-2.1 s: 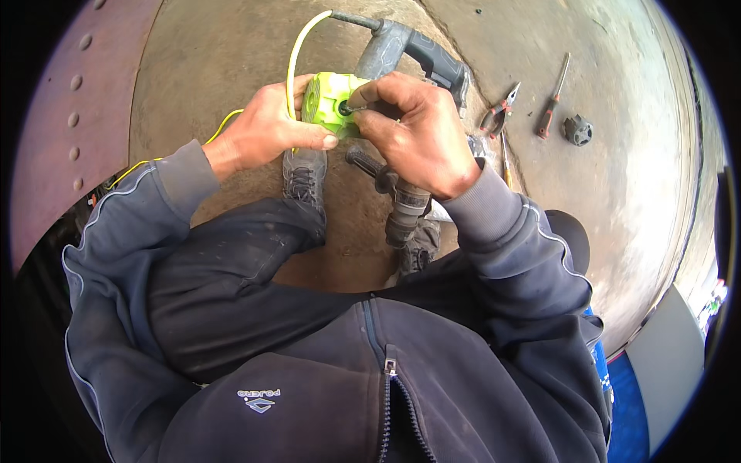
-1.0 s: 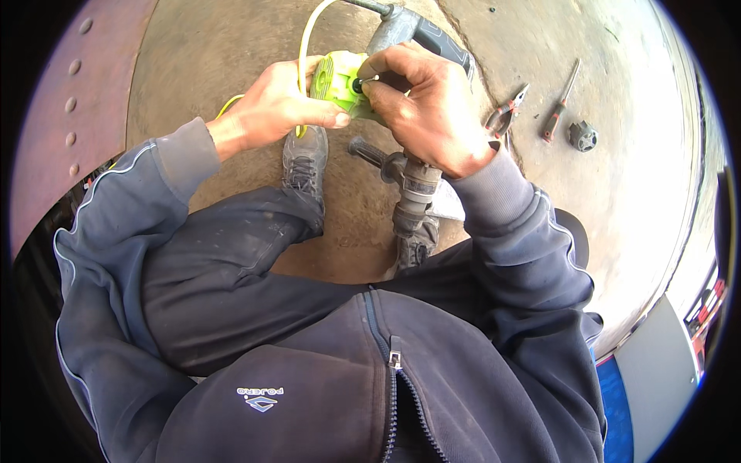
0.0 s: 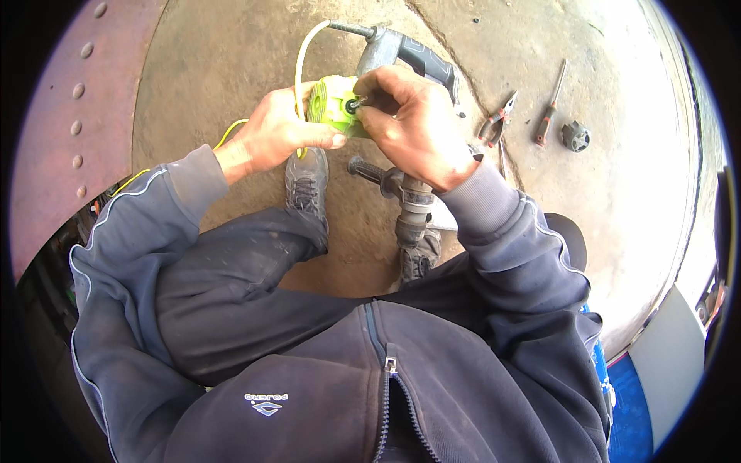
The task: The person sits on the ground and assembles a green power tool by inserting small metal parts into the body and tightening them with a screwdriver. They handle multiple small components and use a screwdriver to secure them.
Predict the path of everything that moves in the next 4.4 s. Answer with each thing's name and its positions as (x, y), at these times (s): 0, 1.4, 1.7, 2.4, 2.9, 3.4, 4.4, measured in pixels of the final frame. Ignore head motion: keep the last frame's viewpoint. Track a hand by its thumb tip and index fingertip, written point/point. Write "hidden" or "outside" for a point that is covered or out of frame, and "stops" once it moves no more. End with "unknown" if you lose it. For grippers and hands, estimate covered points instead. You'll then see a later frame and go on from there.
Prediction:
green and grey rotary hammer drill: (346, 93) (346, 94) (349, 106) (351, 112) (356, 112) (370, 82) (368, 72)
small carbon brush with spring: (358, 103) (357, 105) (355, 118) (359, 129) (367, 123) (438, 78) hidden
left hand: (338, 138)/(343, 99) (338, 139)/(346, 98) (335, 154)/(345, 105) (334, 163)/(347, 111) (337, 159)/(347, 115) (334, 99)/(338, 89) (330, 70)/(335, 59)
right hand: (367, 109)/(363, 96) (366, 113)/(364, 102) (364, 118)/(360, 122) (362, 143)/(367, 129) (376, 131)/(374, 123) (458, 89)/(436, 66) (667, 174)/(656, 151)

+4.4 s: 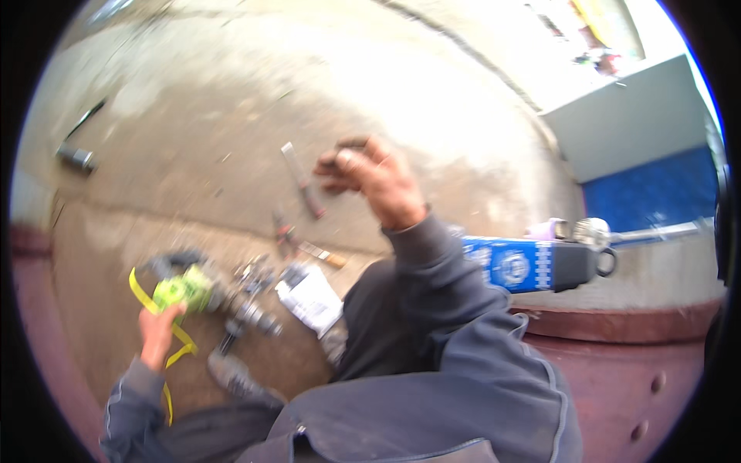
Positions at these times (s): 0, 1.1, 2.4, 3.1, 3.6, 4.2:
small carbon brush with spring: hidden (366, 216) (369, 217) (374, 219) (373, 196) (377, 196)
right hand: (345, 152)/(337, 145) (367, 216)/(366, 212) (369, 217)/(373, 219) (374, 218)/(378, 219) (377, 193)/(380, 194) (379, 197)/(382, 198)

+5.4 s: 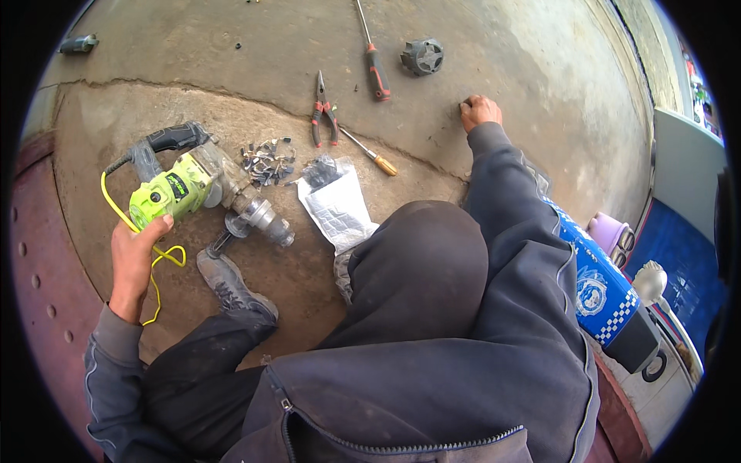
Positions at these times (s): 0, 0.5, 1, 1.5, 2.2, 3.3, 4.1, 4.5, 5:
right hand: (463, 104)/(466, 107) (461, 106)/(465, 108) (458, 110)/(462, 110) (467, 115)/(468, 112) (466, 120)/(465, 113) (463, 111)/(464, 111) (463, 113)/(466, 114) (457, 102)/(462, 102) (464, 112)/(466, 113)

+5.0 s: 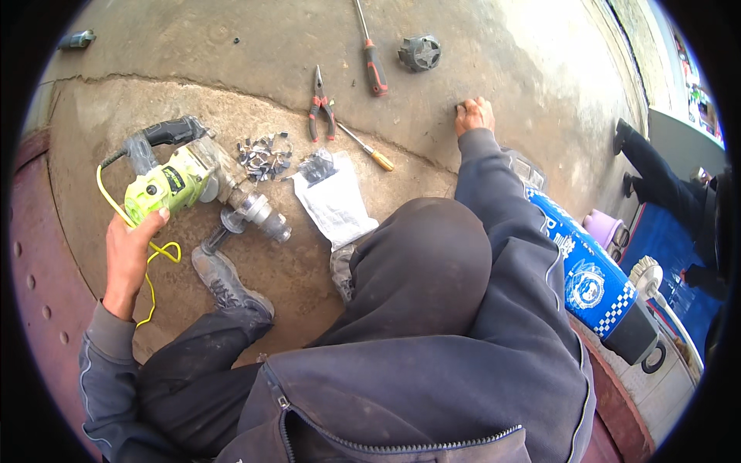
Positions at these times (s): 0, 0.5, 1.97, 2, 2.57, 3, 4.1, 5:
green and grey rotary hammer drill: (183, 176) (182, 174) (183, 176) (183, 176) (183, 175) (180, 177) (178, 173) (148, 201)
small carbon brush with spring: (459, 106) (455, 94) (457, 103) (457, 103) hidden hidden (170, 176) (142, 193)
left hand: (157, 210)/(155, 200) (158, 213)/(156, 198) (159, 212)/(156, 198) (160, 212)/(156, 198) (160, 214)/(155, 198) (159, 213)/(156, 197) (177, 205)/(157, 200) (143, 231)/(141, 204)
right hand: (458, 106)/(460, 108) (454, 97)/(458, 97) (456, 105)/(457, 103) (456, 105)/(458, 104) (458, 112)/(461, 113) (459, 114)/(461, 114) (170, 175)/(174, 172) (146, 195)/(145, 188)

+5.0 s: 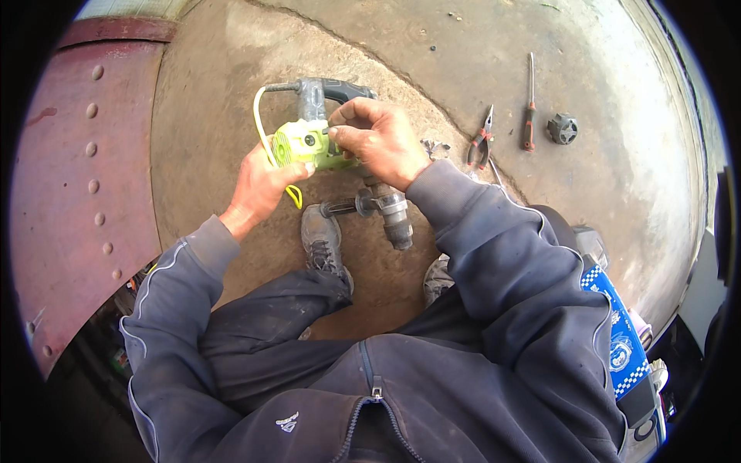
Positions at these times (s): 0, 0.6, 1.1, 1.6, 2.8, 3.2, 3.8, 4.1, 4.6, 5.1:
green and grey rotary hammer drill: (321, 141) (324, 152) (308, 158) stops
small carbon brush with spring: (328, 131) (329, 162) (320, 170) (322, 164) stops
left hand: (307, 164)/(304, 140) (314, 189)/(305, 151) (309, 197)/(300, 154) (311, 199)/(302, 156) (312, 194)/(304, 153) stops
right hand: (333, 135)/(332, 128) (341, 165)/(339, 156) (331, 174)/(324, 163) (332, 168)/(324, 150) (335, 165)/(328, 146) (328, 170)/(335, 159) (323, 169)/(334, 163) (326, 163)/(326, 151) (330, 169)/(329, 160) (328, 167)/(330, 157)

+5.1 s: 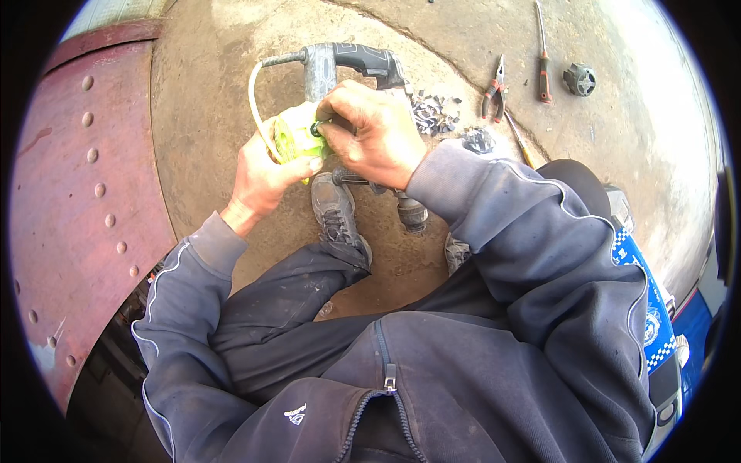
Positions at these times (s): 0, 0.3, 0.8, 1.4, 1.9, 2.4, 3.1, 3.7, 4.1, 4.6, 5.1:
right hand: (325, 127)/(325, 116) (328, 131)/(325, 124) (328, 130)/(319, 123) (326, 132)/(318, 126) (321, 137)/(314, 124) (321, 138)/(316, 128) (328, 139)/(321, 121) (325, 136)/(321, 124) (325, 140)/(319, 128) (324, 144)/(318, 130) (327, 139)/(327, 130)

